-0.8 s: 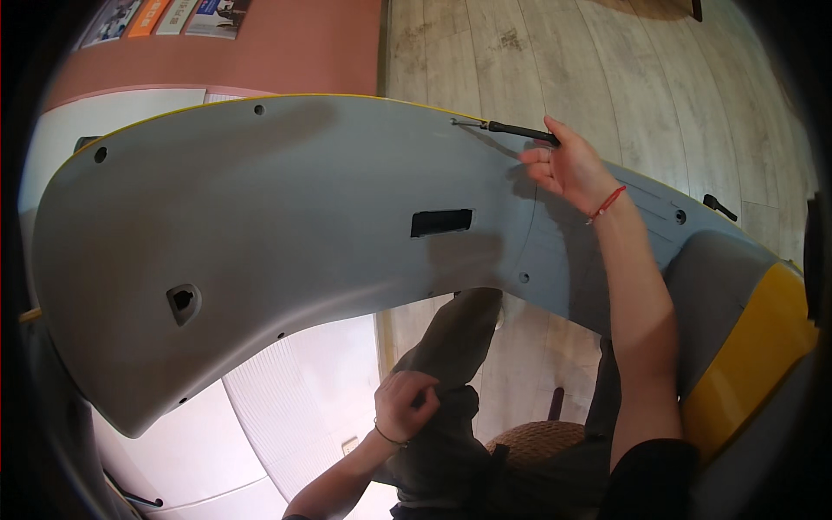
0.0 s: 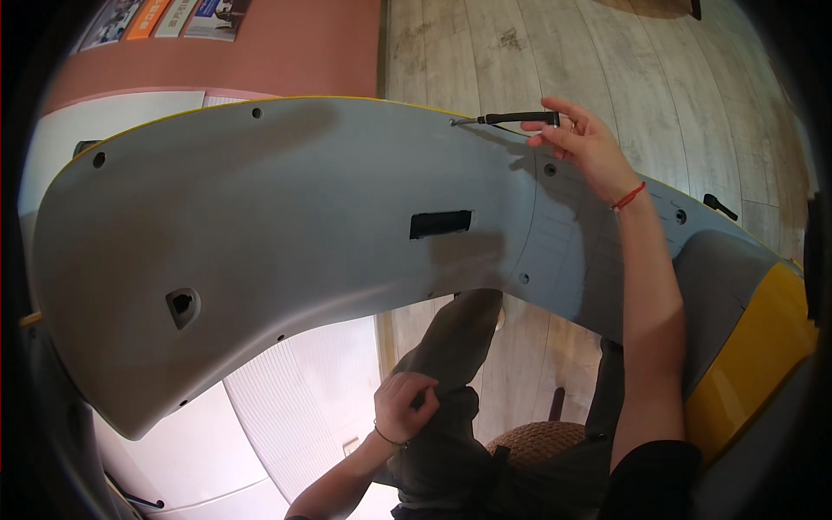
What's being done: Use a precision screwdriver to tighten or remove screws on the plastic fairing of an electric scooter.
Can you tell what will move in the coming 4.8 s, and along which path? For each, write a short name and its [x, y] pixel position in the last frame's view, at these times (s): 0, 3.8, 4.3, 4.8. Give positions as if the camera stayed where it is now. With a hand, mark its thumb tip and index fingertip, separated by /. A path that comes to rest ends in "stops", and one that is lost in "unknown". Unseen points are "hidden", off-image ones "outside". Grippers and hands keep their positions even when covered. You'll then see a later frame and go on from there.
right hand: [548, 122]/[536, 106] [544, 132]/[529, 110] [547, 133]/[553, 126] [542, 113]/[536, 110]

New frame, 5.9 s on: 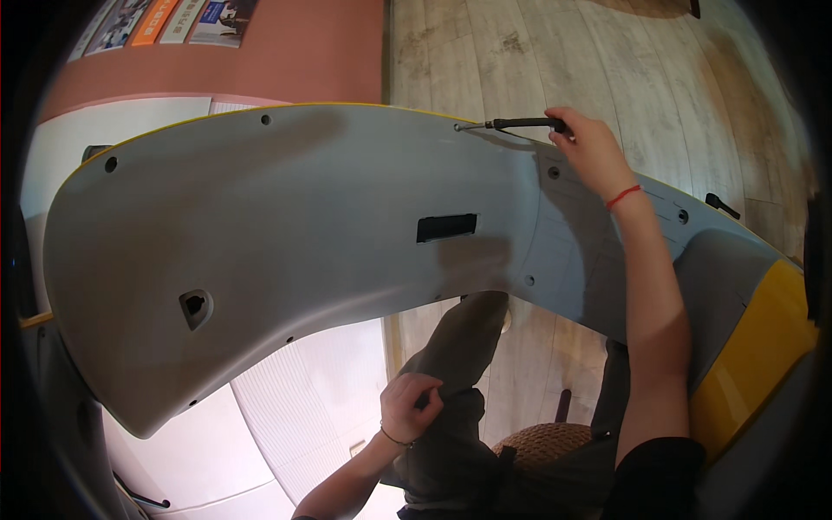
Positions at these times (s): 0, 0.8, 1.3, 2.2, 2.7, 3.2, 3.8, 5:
black precision screwdriver: [514, 123] [514, 124] [512, 119] [515, 125] [514, 124] [506, 139] [507, 121] [552, 116]
left hand: [434, 390]/[436, 385] [433, 390]/[435, 385] [433, 389]/[435, 384] [435, 390]/[438, 385] [434, 390]/[437, 384] [432, 390]/[433, 384] [431, 389]/[432, 383] [514, 245]/[520, 250]
right hand: [555, 133]/[550, 117] [550, 118]/[542, 105] [550, 123]/[542, 110] [554, 115]/[547, 99] [549, 115]/[540, 95] [539, 133]/[525, 131] [541, 103]/[515, 112] [546, 138]/[526, 138]

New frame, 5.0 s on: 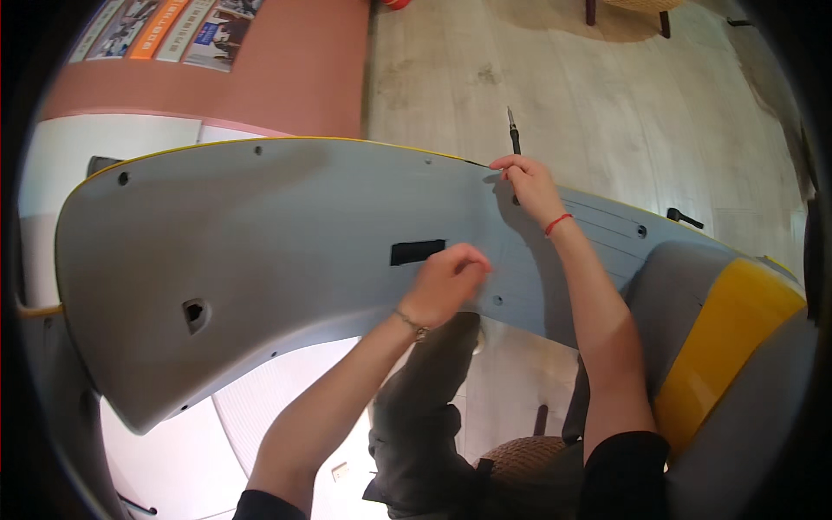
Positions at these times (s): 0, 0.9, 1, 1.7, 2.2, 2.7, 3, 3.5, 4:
black precision screwdriver: [516, 146] [556, 100] [534, 106] [447, 128] [443, 131] [434, 128] [454, 125] [441, 136] [410, 473]
left hand: [478, 266]/[485, 270] [568, 242]/[568, 221] [566, 245]/[566, 227] [399, 418]/[397, 412] [405, 413]/[402, 408] [403, 411]/[399, 406] [403, 410]/[400, 404] [394, 398]/[397, 394] [408, 462]/[426, 460]
right hand: [510, 167]/[492, 168] [547, 114]/[527, 98] [527, 125]/[506, 112] [430, 161]/[434, 159] [430, 166]/[436, 161] [432, 164]/[435, 156] [440, 160]/[446, 154] [422, 176]/[421, 169] [405, 492]/[398, 484]

